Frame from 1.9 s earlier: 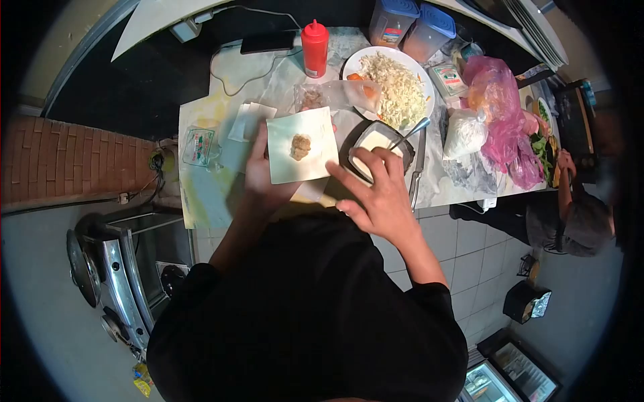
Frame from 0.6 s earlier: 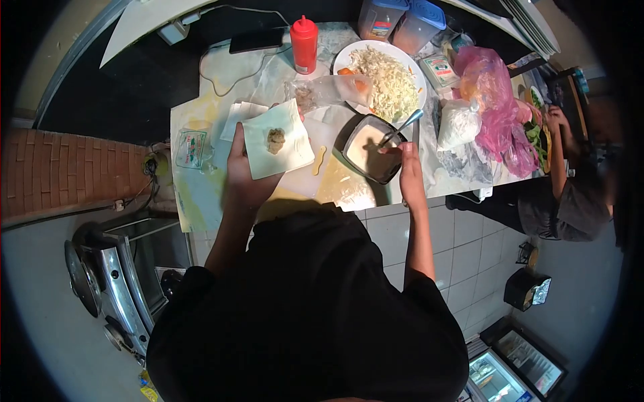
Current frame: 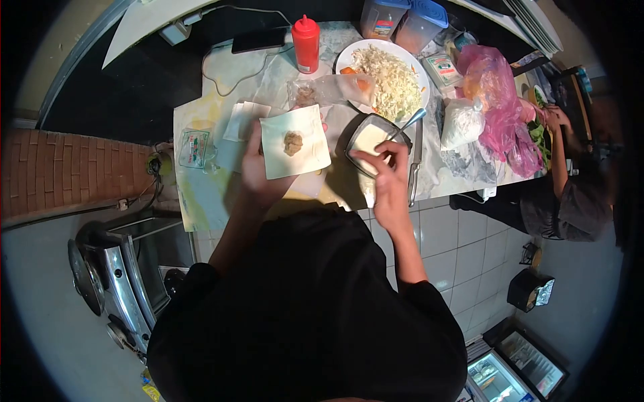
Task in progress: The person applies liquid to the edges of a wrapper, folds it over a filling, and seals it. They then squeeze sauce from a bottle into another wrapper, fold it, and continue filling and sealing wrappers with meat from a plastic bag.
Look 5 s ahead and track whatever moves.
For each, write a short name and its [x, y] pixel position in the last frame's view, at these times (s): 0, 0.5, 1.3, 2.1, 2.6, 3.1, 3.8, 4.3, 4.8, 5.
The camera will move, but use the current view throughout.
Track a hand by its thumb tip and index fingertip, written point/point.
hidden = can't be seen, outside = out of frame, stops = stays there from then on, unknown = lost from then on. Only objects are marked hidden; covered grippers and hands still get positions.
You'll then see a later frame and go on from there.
white square wrapper with meat filling: [294, 143] [291, 143] [289, 138] [301, 131] [299, 132] [298, 130] [292, 138] [297, 143] stops
left hand: [263, 122]/[305, 111] [255, 121]/[301, 107] [253, 121]/[299, 109] [273, 121]/[308, 108] [269, 120]/[306, 107] [265, 120]/[304, 105] [288, 139]/[298, 114] [294, 150]/[301, 123] [300, 152]/[306, 129] [300, 152]/[304, 129]
right hand: [372, 176]/[358, 154] [328, 201]/[326, 164] [323, 198]/[326, 157] [288, 177]/[302, 148] [295, 170]/[310, 144] [300, 170]/[318, 146] [320, 156]/[342, 131] [329, 157]/[346, 130] stops

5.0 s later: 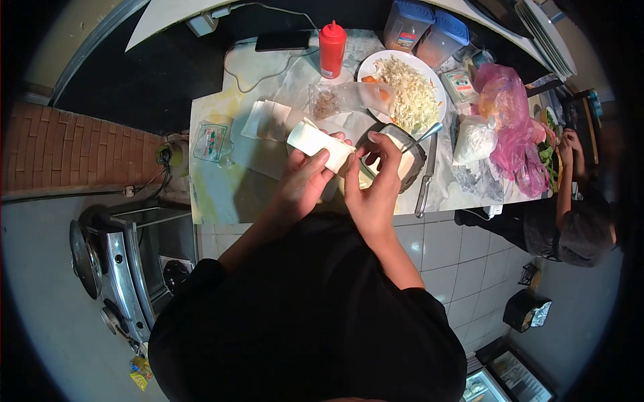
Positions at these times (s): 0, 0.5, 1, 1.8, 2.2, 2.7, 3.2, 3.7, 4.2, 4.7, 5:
white square wrapper with meat filling: [321, 146] [320, 147] [323, 148] [327, 154] [326, 157] [329, 162] [330, 166] [331, 167] [330, 168] [330, 165] [331, 161]
left hand: [323, 154]/[328, 132] [322, 153]/[328, 134] [326, 153]/[335, 132] [325, 160]/[331, 141] [321, 158]/[325, 143] [321, 157]/[323, 150] [325, 167]/[328, 159] [326, 164]/[330, 159] [321, 158]/[330, 158] [320, 154]/[327, 149] [313, 148]/[319, 142]
right hand: [355, 159]/[370, 135] [354, 157]/[371, 133] [356, 157]/[376, 129] [345, 160]/[371, 126] [345, 161]/[363, 132] [343, 162]/[359, 132] [343, 164]/[355, 134] [342, 164]/[353, 134] [343, 165]/[354, 133] [343, 165]/[356, 134] [347, 167]/[362, 137]

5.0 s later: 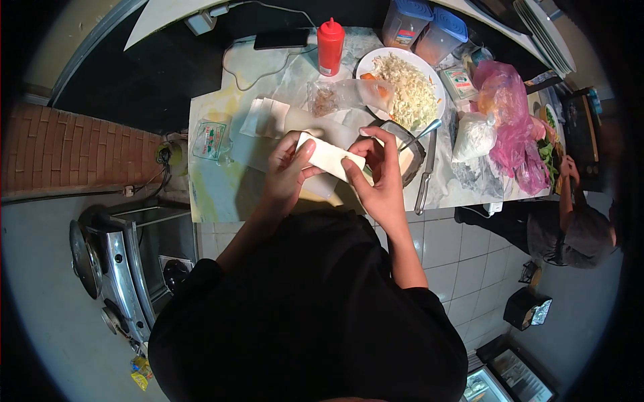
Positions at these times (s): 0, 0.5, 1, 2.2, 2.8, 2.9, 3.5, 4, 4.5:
white square wrapper with meat filling: [329, 157] [329, 158] [329, 158] [341, 170] [350, 172] stops
left hand: [311, 145]/[317, 139] [319, 153]/[323, 144] [317, 154]/[323, 148] [346, 187]/[352, 176] [350, 190]/[356, 175] [352, 189]/[356, 175] [353, 187]/[350, 179] [353, 190]/[354, 178] [354, 192]/[354, 183]
right hand: [346, 163]/[360, 132] [353, 157]/[370, 128] [358, 154]/[375, 126] [379, 184]/[373, 174] [378, 189]/[372, 174] [377, 189]/[371, 173] [367, 184]/[367, 176] [365, 184]/[368, 174] [364, 181]/[379, 160]

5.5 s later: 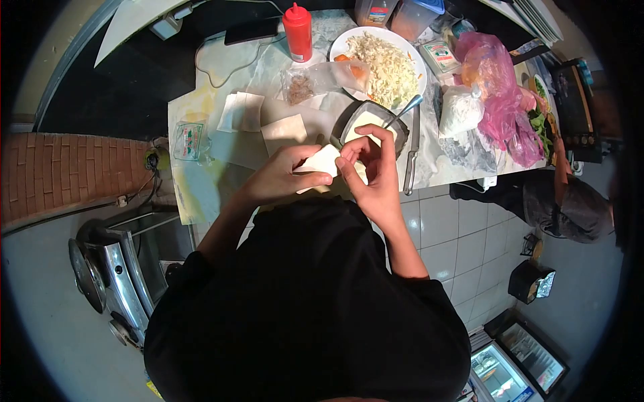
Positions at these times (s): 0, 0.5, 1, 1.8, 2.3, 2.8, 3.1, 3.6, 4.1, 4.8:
white square wrapper with meat filling: [320, 163] [317, 163] [316, 159] [315, 163] [315, 164] [302, 154] [297, 160] [303, 158] [306, 141] [281, 143]
left hand: [330, 181]/[332, 171] [328, 181]/[332, 169] [323, 172]/[328, 164] [326, 180]/[331, 168] [323, 175]/[323, 156] [301, 166]/[305, 142] [296, 176]/[300, 144] [301, 170]/[305, 146] [295, 146]/[305, 134] [285, 142]/[300, 130]
right hand: [338, 162]/[354, 133] [332, 154]/[349, 128] [346, 153]/[363, 122] [331, 157]/[344, 128] [335, 155]/[349, 127] [359, 137]/[371, 116] [316, 170]/[339, 127] [316, 155]/[328, 118] [328, 155]/[342, 119] [360, 144]/[365, 127]

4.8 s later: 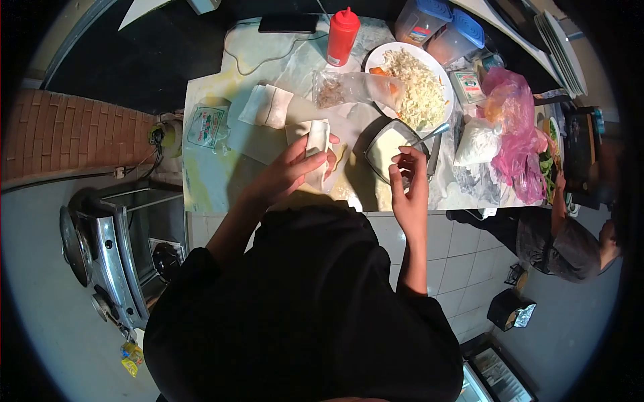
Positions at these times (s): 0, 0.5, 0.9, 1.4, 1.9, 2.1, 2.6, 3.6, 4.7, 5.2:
white square wrapper with meat filling: [318, 153] [300, 142] [305, 136] [307, 133] [264, 126] [262, 128] [262, 112] [286, 139] [297, 160] [295, 153]
red squeeze sauce bottle: [342, 38] [342, 38] [342, 38] [342, 38] [342, 38] [344, 37] [338, 58] [373, 43] [373, 56] [370, 63]
left hand: [324, 153]/[337, 142] [303, 149]/[320, 143] [282, 107]/[325, 132] [286, 103]/[325, 128] [242, 106]/[277, 119] [239, 108]/[271, 118] [223, 98]/[278, 124] [243, 114]/[300, 144] [243, 141]/[305, 160] [241, 130]/[316, 151]
right hand: [392, 167]/[399, 151] [423, 189]/[438, 173] [436, 187]/[446, 177] [457, 193]/[457, 188] [360, 57]/[333, 60] [360, 47]/[329, 48] [350, 42]/[332, 46] [447, 12]/[393, 3] [460, 17]/outside [456, 17]/outside

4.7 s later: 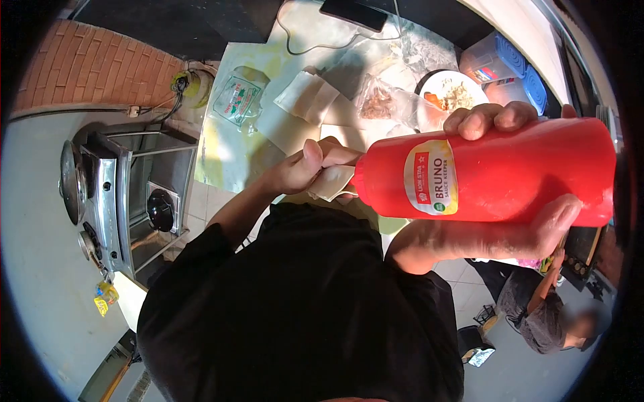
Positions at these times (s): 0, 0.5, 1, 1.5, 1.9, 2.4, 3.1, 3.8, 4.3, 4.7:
white square wrapper with meat filling: [332, 182] [335, 182] [334, 184] [332, 184] [330, 184] [330, 186] [324, 167] [311, 168] [325, 144] [334, 140]
red squeeze sauce bottle: [481, 173] [478, 184] [476, 181] [476, 180] [482, 181] [481, 187] [455, 145] [415, 54] [419, 46] [426, 60]
left hand: [282, 151]/[337, 179] [285, 147]/[353, 179] [287, 151]/[360, 173] [280, 145]/[362, 172] [293, 146]/[370, 178] [291, 147]/[371, 181] [279, 129]/[343, 176] [254, 138]/[321, 175] [304, 108]/[344, 138] [318, 123]/[342, 109]
right hand: [575, 194]/[541, 85] [573, 197]/[537, 84] [572, 213]/[540, 95] [571, 219]/[542, 98] [573, 232]/[553, 109] [571, 257]/[558, 127] [491, 126]/[469, 107] [416, 53]/[412, 39] [423, 55]/[410, 40] [383, 146]/[382, 130]

